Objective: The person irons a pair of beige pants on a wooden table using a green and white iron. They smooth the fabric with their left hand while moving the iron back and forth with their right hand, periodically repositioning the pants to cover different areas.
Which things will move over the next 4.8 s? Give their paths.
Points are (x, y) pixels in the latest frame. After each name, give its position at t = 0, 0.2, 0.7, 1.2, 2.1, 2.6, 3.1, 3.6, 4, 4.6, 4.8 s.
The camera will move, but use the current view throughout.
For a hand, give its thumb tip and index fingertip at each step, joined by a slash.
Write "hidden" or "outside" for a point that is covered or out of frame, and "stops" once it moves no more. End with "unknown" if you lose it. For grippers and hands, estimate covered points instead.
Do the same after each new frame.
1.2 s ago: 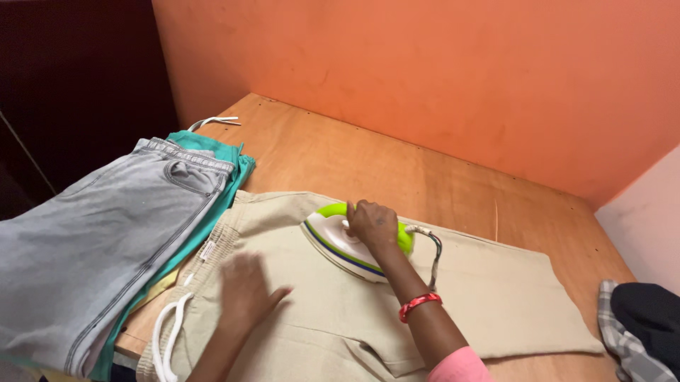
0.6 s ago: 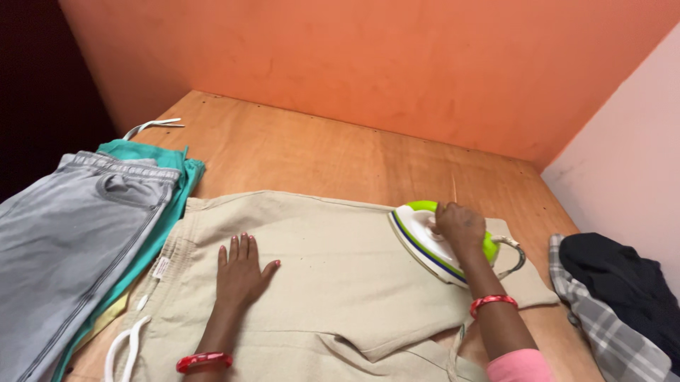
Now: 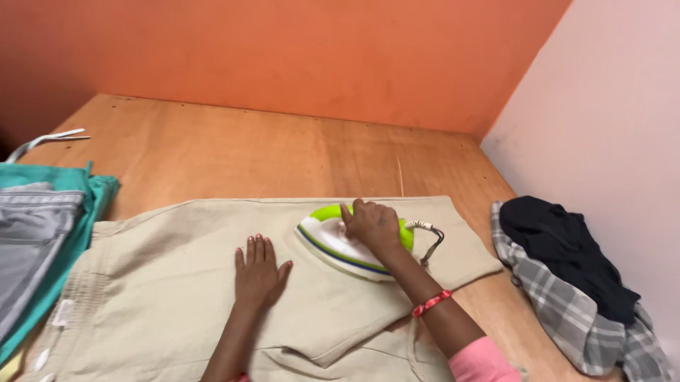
green and white iron: (352, 244) (395, 227) (435, 254) (387, 240) (430, 245) (462, 253) (407, 268) (457, 239) (437, 261) (363, 252) (386, 278)
left hand: (287, 262)/(263, 239) (291, 263)/(265, 239) (291, 262)/(265, 237) (328, 285)/(300, 251) (333, 290)/(298, 251) (332, 289)/(298, 249) (332, 290)/(297, 250) (332, 289)/(298, 250) (334, 289)/(296, 249) (322, 264)/(285, 237) (318, 262)/(288, 238)
right hand: (345, 209)/(363, 214) (390, 193)/(403, 202) (429, 244)/(445, 219) (381, 220)/(395, 209) (424, 224)/(440, 213) (457, 229)/(477, 220) (410, 254)/(414, 233) (457, 216)/(474, 214) (433, 245)/(444, 221) (369, 245)/(366, 222) (389, 270)/(387, 254)

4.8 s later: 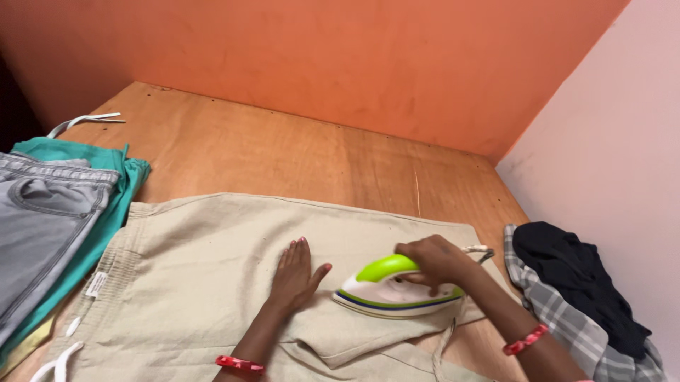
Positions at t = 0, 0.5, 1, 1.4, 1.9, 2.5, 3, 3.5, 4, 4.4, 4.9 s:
green and white iron: (397, 289) (444, 258) (479, 273) (475, 271) (498, 275) (552, 314) (553, 323) (548, 317) (554, 314) (532, 307) (523, 298)
beige pants: (276, 295) (276, 295) (276, 295) (276, 295) (276, 295) (266, 281) (262, 253) (286, 250) (284, 248) (288, 260) (283, 262)
left hand: (329, 266)/(301, 239) (325, 277)/(301, 245) (315, 281)/(292, 249) (312, 285)/(289, 251) (316, 283)/(292, 250) (352, 292)/(342, 254) (300, 202)/(283, 180) (419, 331)/(439, 304) (435, 276)/(430, 252) (425, 326)/(425, 279) (261, 287)/(260, 247)
right hand: (402, 281)/(401, 265) (442, 246)/(453, 230) (480, 252)/(497, 248) (476, 249)/(493, 243) (495, 254)/(521, 250) (580, 321)/(607, 304) (581, 334)/(602, 316) (567, 313)/(594, 300) (575, 316)/(605, 300) (552, 303)/(580, 286) (542, 295)/(570, 278)

